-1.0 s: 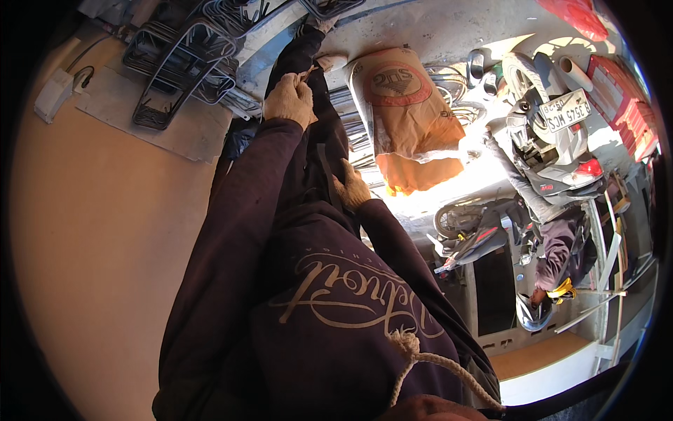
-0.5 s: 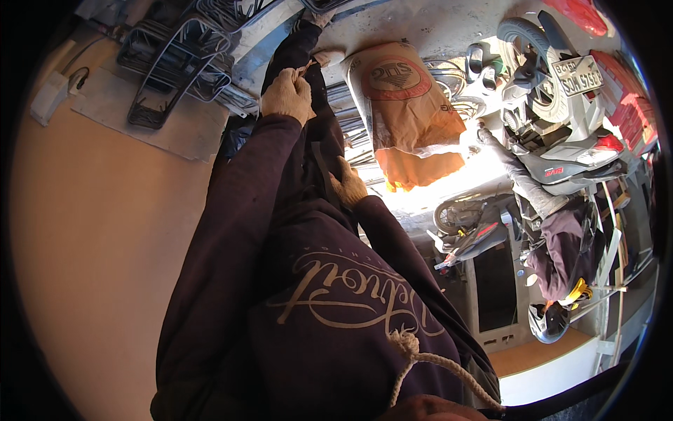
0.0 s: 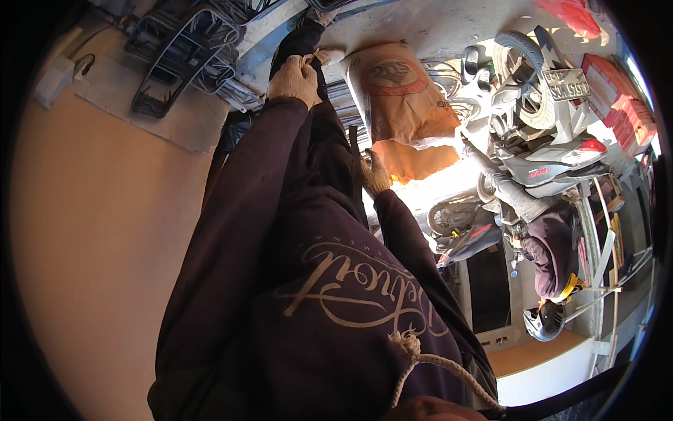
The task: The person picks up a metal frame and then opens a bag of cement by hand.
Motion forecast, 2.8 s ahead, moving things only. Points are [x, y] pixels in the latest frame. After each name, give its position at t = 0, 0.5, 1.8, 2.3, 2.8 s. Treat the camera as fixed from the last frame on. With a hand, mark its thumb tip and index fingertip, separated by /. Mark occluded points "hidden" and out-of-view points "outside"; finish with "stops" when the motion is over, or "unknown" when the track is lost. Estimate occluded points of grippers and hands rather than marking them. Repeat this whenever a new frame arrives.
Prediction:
small thin stick (cigarette-like): [308, 59] [281, 26] [250, 1] outside outside
left hand: [307, 64]/[301, 65] [283, 32]/[273, 37] [248, 6]/[242, 11] outside outside
right hand: [359, 159]/[367, 152] [386, 166]/[387, 168] [387, 170]/[386, 169] [374, 114]/[364, 114] [381, 61]/[374, 63]

